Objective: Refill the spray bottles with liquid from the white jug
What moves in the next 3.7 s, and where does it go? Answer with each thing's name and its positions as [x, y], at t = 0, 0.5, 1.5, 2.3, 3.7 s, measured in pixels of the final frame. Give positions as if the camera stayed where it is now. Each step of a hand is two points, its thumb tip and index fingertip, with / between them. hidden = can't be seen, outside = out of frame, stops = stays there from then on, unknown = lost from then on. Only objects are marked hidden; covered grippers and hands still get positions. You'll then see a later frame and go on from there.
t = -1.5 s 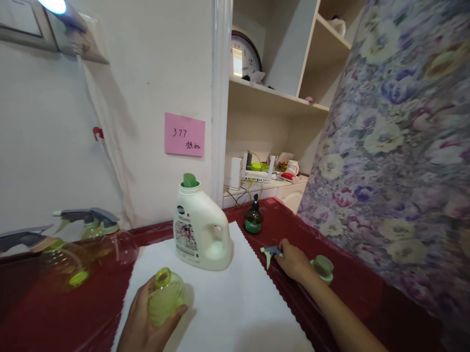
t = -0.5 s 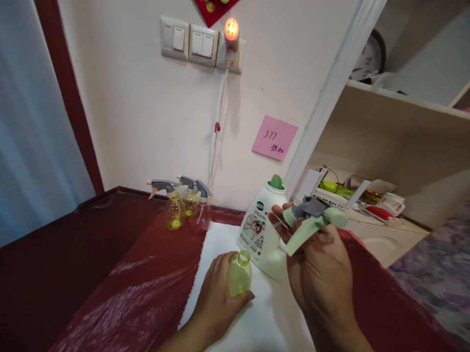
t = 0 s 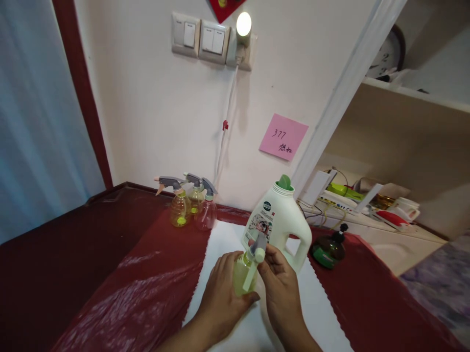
yellow translucent bottle: [244, 275] [243, 275] [242, 277] [238, 276] [255, 273]
gray spray head with pale green trigger: [257, 250] [252, 254] [253, 245] [251, 243] [258, 237]

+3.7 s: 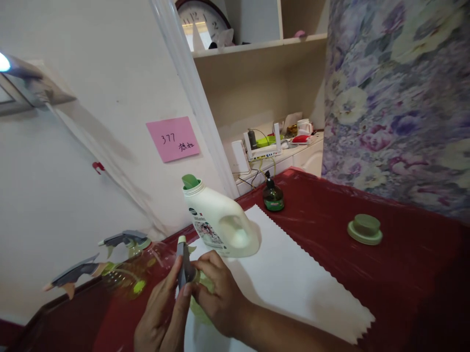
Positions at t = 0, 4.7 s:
yellow translucent bottle: [201, 297] [295, 210]
gray spray head with pale green trigger: [184, 264] [292, 180]
yellow ribbed translucent bottle: [125, 281] [136, 342]
gray spray head with pink trigger: [76, 275] [68, 336]
left hand: [190, 284]/[177, 259] outside/[146, 310]
right hand: [189, 289]/[187, 273] [157, 345]/[158, 274]

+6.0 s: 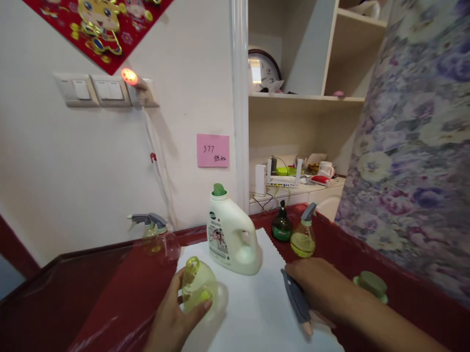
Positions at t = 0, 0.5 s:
gray spray head with pink trigger: [297, 298] [307, 316]
right hand: [307, 288]/[298, 293] [315, 302]/[300, 299]

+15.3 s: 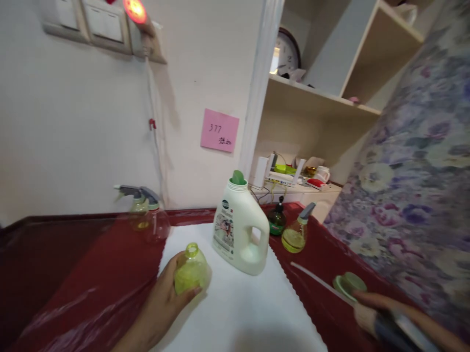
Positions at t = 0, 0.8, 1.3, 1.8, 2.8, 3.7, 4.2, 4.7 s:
yellow ribbed translucent bottle: hidden [192, 275] [192, 276] [193, 277] [188, 285] [191, 280] stops
gray spray head with pink trigger: hidden [248, 245] [200, 240] [193, 243] [180, 240] stops

